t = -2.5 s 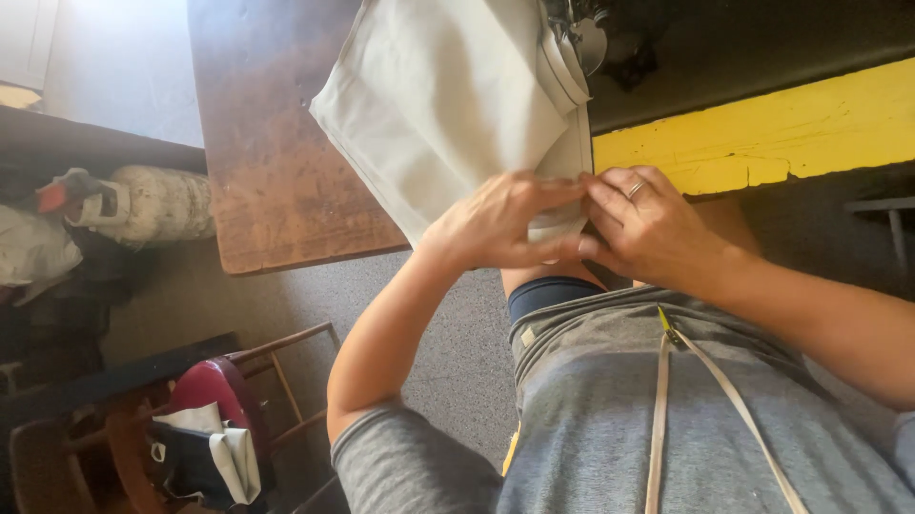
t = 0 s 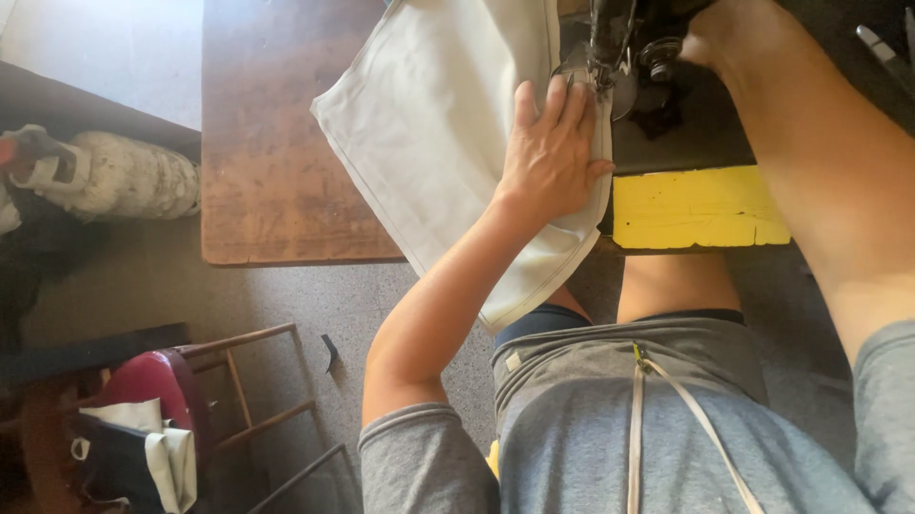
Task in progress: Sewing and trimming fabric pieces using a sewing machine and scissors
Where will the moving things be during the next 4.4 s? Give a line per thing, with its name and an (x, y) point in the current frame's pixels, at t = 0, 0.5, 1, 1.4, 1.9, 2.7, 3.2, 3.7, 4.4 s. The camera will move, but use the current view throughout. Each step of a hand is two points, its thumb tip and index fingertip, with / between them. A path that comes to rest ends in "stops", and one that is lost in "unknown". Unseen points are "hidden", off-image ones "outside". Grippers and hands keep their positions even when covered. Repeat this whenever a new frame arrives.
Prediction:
left hand: (615, 161)/(589, 88) (615, 157)/(588, 84) (611, 158)/(587, 85) (614, 159)/(587, 83) (614, 158)/(588, 84) (613, 159)/(587, 80) (596, 198)/(584, 89) stops
right hand: (651, 39)/(664, 21) (601, 203)/(604, 188) (604, 205)/(602, 187) (605, 205)/(602, 187) (605, 205)/(603, 189) (604, 231)/(605, 216) (610, 229)/(607, 232) (611, 237)/(607, 247) (616, 233)/(609, 249)

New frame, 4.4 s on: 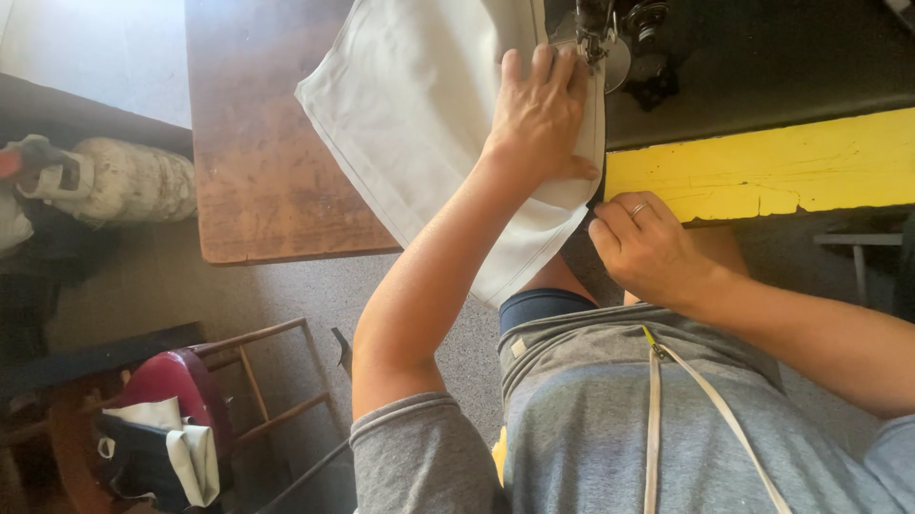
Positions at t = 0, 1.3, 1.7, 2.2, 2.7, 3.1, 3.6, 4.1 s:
white and black fabric piece: (455, 128) (455, 126) (455, 123) (455, 118) (457, 115) (454, 109) (450, 101) (449, 96)
left hand: (599, 177)/(578, 61) (599, 174)/(576, 62) (599, 167)/(574, 53) (603, 160)/(573, 49) (608, 151)/(569, 46) (606, 142)/(568, 44) (607, 132)/(567, 33) (605, 122)/(570, 18)
right hand: (613, 216)/(608, 232) (612, 214)/(610, 233) (615, 205)/(613, 222) (619, 201)/(616, 219) (627, 203)/(620, 211) (621, 183)/(622, 199) (623, 182)/(622, 193) (624, 168)/(622, 183)

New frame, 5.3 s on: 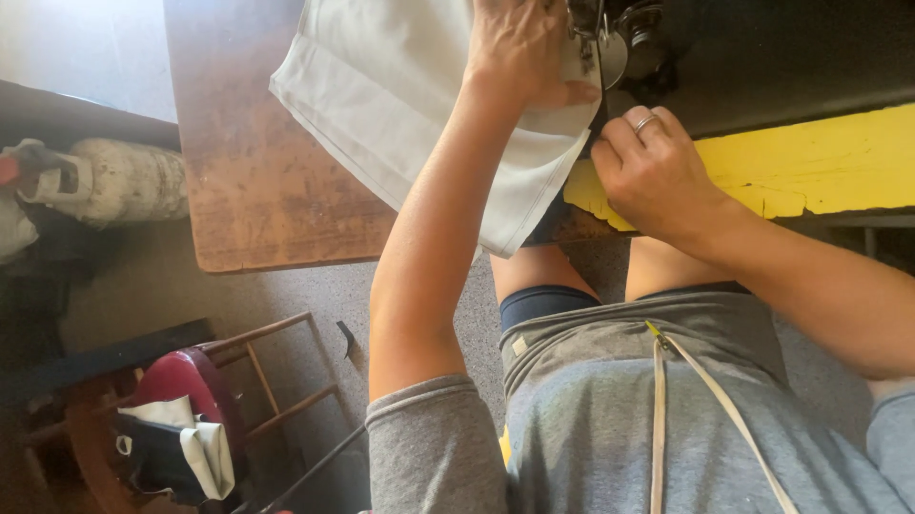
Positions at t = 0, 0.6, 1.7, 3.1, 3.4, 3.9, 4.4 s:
white and black fabric piece: (432, 89) (451, 86) (451, 63) (451, 67) stops
left hand: (603, 99)/(558, 8) (524, 255)/(508, 166) (545, 166)/(588, 128) (570, 176)/(582, 149) (570, 165)/(582, 152) (541, 164)/(590, 142) (557, 159)/(593, 141)
right hand: (619, 145)/(619, 163) (613, 152)/(604, 148) (612, 136)/(607, 146) (620, 174)/(604, 159) (624, 168)/(608, 156) (631, 153)/(621, 133) (627, 158)/(604, 142)

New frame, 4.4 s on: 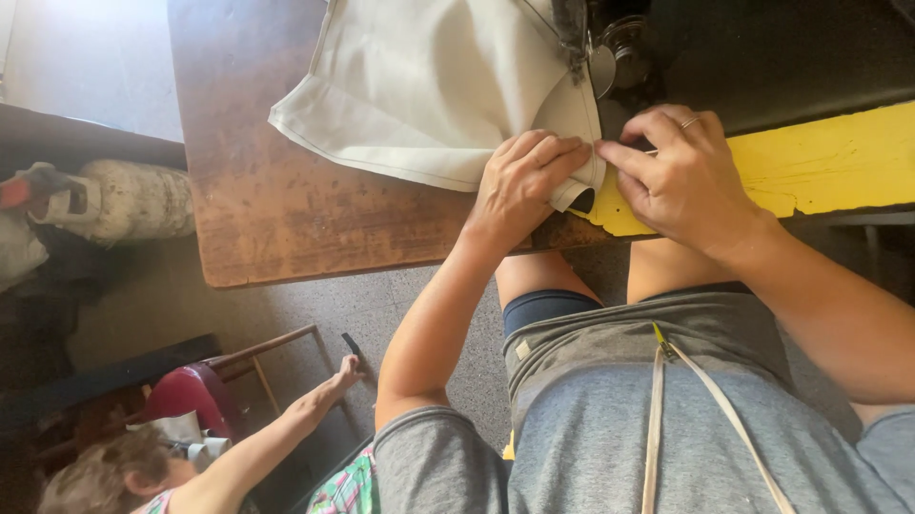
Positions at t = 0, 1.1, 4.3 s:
white and black fabric piece: (443, 83) (443, 78) (421, 48)
left hand: (554, 165)/(589, 146) (547, 172)/(589, 141) (517, 110)/(557, 97)

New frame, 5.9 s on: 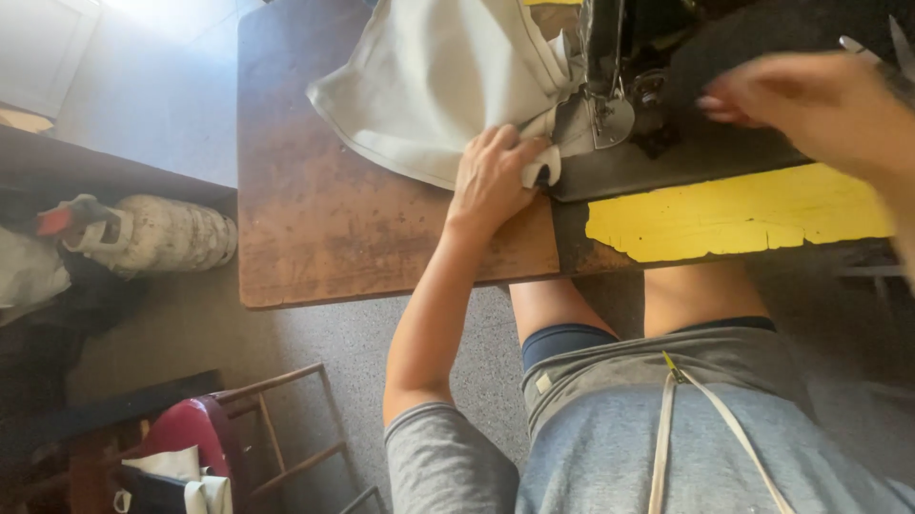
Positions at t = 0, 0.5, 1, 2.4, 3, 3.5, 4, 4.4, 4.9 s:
white and black fabric piece: (446, 83) (437, 98) (458, 114) (541, 175) (614, 470) outside (821, 307) (814, 290) (822, 265)
metal scissors: (884, 63) (876, 146) (871, 210) outside outside outside outside hidden hidden
left hand: (535, 174)/(547, 146) (523, 185)/(524, 170) (536, 183)/(530, 182) (478, 75)/(437, 60) outside outside (689, 383)/(666, 377) (732, 399)/(705, 319) (752, 374)/(720, 282)

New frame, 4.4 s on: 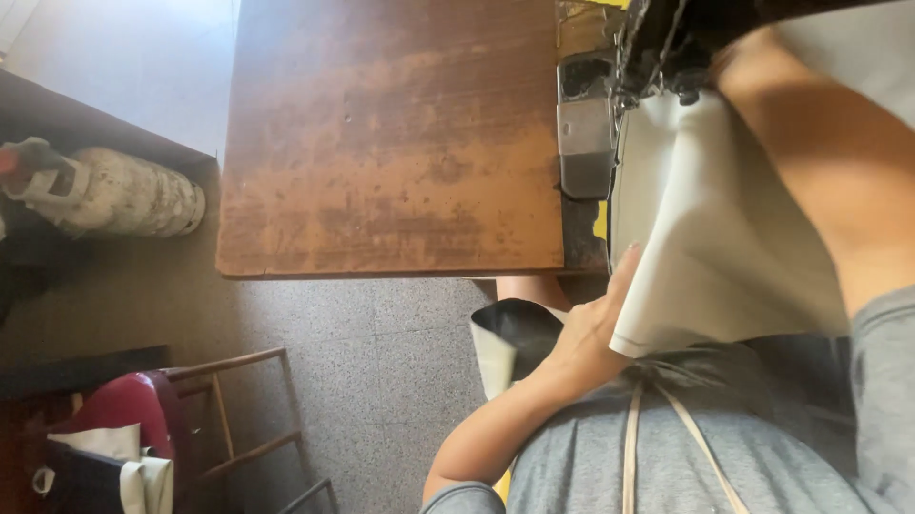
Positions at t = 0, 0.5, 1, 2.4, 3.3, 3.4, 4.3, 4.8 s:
white and black fabric piece: (729, 236) (737, 208) (713, 200) (716, 148) (711, 149) (710, 143) (697, 153) (684, 140)
left hand: (651, 318)/(632, 246) (670, 296)/(648, 214) (643, 260)/(608, 195) (601, 130)/(573, 45) (604, 128)/(564, 17) (605, 133)/(563, 18) (609, 118)/(567, 24) (609, 119)/(573, 12)
right hand: (726, 32)/(734, 35) (712, 122)/(716, 92) (653, 136)/(621, 71) unknown

